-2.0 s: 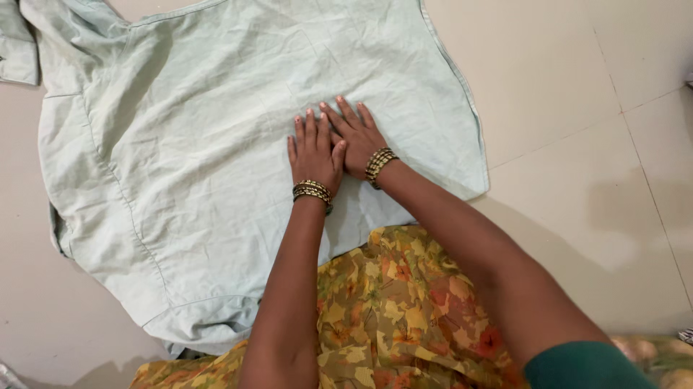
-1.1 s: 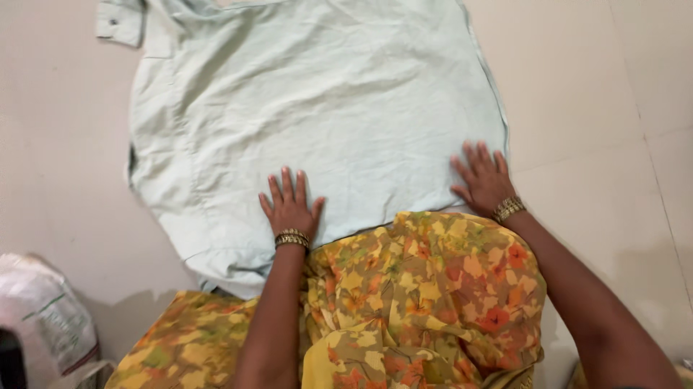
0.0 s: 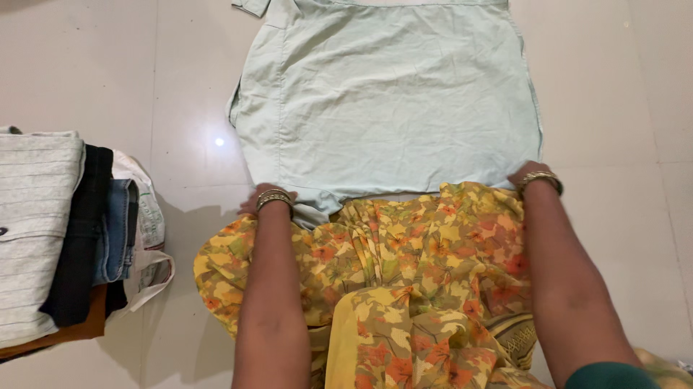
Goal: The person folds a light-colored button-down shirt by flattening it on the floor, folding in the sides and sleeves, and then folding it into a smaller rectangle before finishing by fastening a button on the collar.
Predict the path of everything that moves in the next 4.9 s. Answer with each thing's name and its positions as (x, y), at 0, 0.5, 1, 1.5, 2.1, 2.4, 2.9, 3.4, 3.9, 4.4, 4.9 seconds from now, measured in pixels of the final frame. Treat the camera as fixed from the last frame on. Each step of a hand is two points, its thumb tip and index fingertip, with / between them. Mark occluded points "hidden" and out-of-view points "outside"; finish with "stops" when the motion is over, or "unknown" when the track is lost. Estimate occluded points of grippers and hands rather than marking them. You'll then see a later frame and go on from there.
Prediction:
pale mint button-down shirt: (388, 99) (390, 100) (390, 98) (398, 103) (405, 101) (403, 94) (403, 83) (397, 94) (393, 97) (401, 99) (414, 96)
left hand: (296, 194)/(256, 188) (297, 192)/(267, 176) (297, 188)/(266, 175) (293, 193)/(289, 186) (288, 168)/(294, 166) (288, 133)/(294, 137) (268, 118)/(264, 111) (272, 155)/(257, 153) (259, 143)/(251, 145) (293, 137)/(286, 130) (277, 123)/(267, 104)
right hand: (509, 176)/(523, 176) (530, 170)/(542, 193) (517, 177)/(525, 190) (541, 179)/(549, 177) (556, 153)/(559, 153) (548, 139)/(551, 137) (536, 119)/(548, 112) (514, 151)/(520, 144) (528, 141)/(538, 132) (523, 128)/(535, 129) (537, 116)/(544, 118)

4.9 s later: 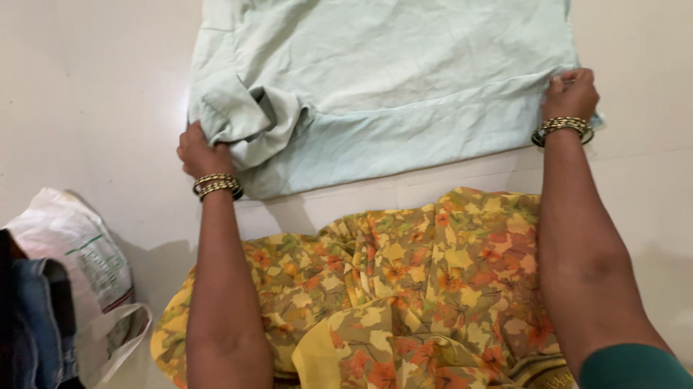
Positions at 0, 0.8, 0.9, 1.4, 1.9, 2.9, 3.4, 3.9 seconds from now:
left hand: (221, 144)/(201, 122) (236, 176)/(233, 172) (265, 171)/(267, 165) (267, 173)/(227, 179) (301, 171)/(270, 169) (414, 153)/(414, 129) (413, 155)/(394, 124) (410, 154)/(391, 126)
right hand: (554, 81)/(563, 82) (339, 166)/(335, 156) (324, 167)/(319, 162) (327, 164)/(342, 129) (346, 160)/(342, 134) (442, 153)/(439, 126) (486, 133)/(507, 104) (486, 118)/(514, 96)

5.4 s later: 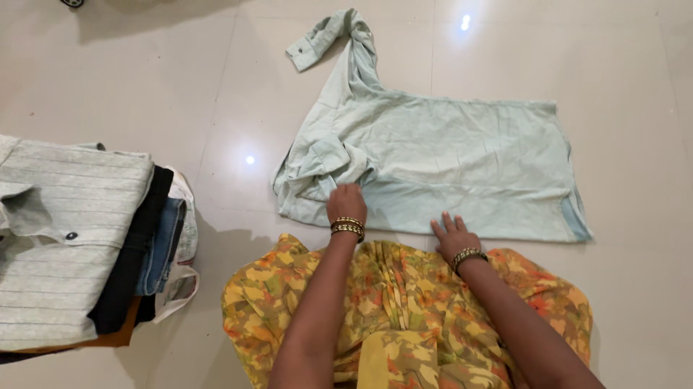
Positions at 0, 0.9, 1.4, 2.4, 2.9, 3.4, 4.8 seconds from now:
pale mint button-down shirt: (433, 164) (434, 173) (424, 185) (391, 161) (393, 155) (402, 155) (417, 165)
left hand: (359, 191)/(357, 190) (331, 174)/(328, 164) (390, 275)/(402, 270) (436, 234)/(437, 216) (330, 171)/(326, 171) (370, 184)/(375, 184) (333, 154)/(341, 160)
right hand: (438, 248)/(433, 220) (420, 244)/(422, 225) (425, 304)/(410, 279) (467, 256)/(454, 199) (400, 2)/(386, 9) outside (516, 215)/(522, 220)

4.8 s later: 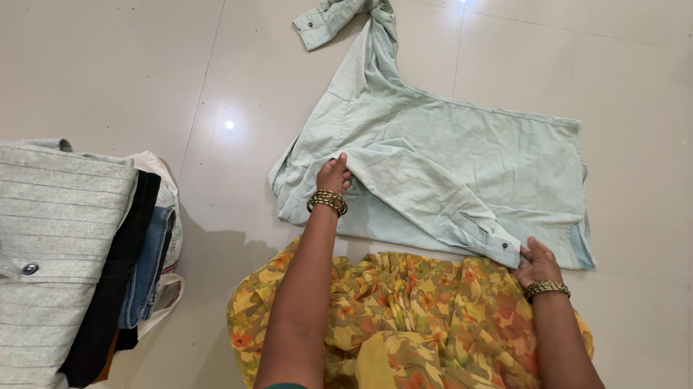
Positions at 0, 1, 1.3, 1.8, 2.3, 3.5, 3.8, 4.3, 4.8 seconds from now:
left hand: (342, 153)/(349, 159) (307, 177)/(298, 169) (325, 166)/(316, 167) (314, 178)/(307, 173) (352, 170)/(346, 157) (402, 193)/(396, 168) (379, 189)/(364, 160) (338, 178)/(319, 158) (377, 187)/(359, 161)
right hand: (531, 238)/(534, 240) (511, 225)/(513, 220) (501, 221)/(517, 219) (500, 222)/(505, 215) (470, 208)/(473, 198) (385, 209)/(386, 186) (411, 204)/(428, 179) (459, 197)/(480, 182) (404, 212)/(409, 188)

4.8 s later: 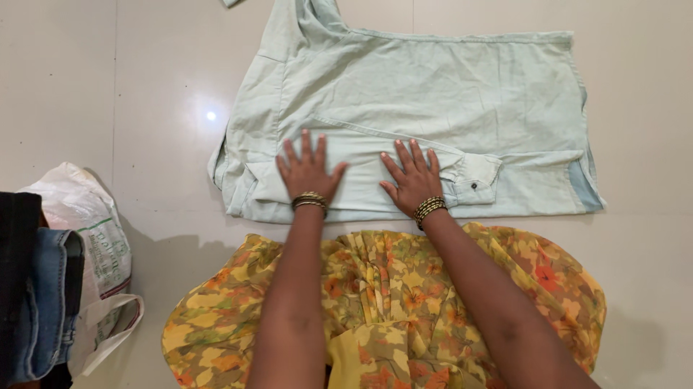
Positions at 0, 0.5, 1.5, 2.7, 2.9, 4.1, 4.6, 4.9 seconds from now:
left hand: (346, 160)/(323, 133) (277, 160)/(242, 149) (407, 170)/(400, 140) (425, 125)/(409, 97) (453, 132)/(453, 96) (430, 101)/(419, 77) (303, 80)/(298, 58) (328, 120)/(329, 93)
right hand: (382, 182)/(384, 154) (413, 174)/(427, 147) (426, 160)/(437, 133) (518, 121)/(540, 103) (456, 138)/(461, 109) (517, 91)/(547, 68) (437, 114)/(453, 84) (437, 111)/(452, 82)

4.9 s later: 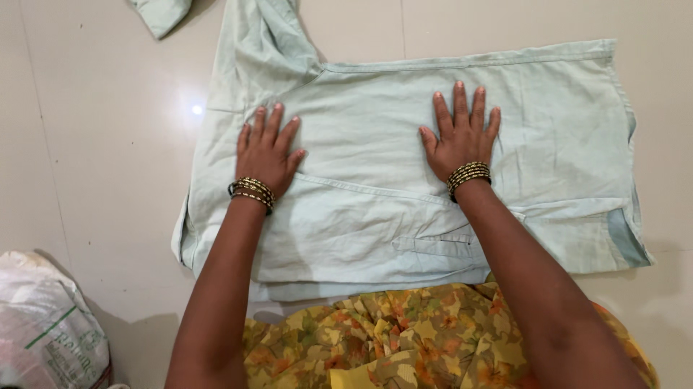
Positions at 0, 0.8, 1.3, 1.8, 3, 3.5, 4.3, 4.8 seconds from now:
pale mint button-down shirt: (406, 173) (406, 173) (406, 173) (406, 173) (406, 173) (406, 173) (397, 153) (402, 156)
left hand: (299, 152)/(296, 121) (302, 146)/(273, 114) (344, 108)/(338, 79) (336, 104)/(316, 71) (477, 127)/(461, 82) (420, 140)/(410, 107) (370, 267)/(361, 233) (366, 277)/(363, 241)
right hand: (422, 129)/(437, 95) (320, 156)/(315, 124) (348, 114)/(345, 82) (466, 81)/(491, 48) (497, 106)/(513, 71) (568, 147)/(594, 122) (468, 195)/(499, 191) (464, 199)/(483, 183)

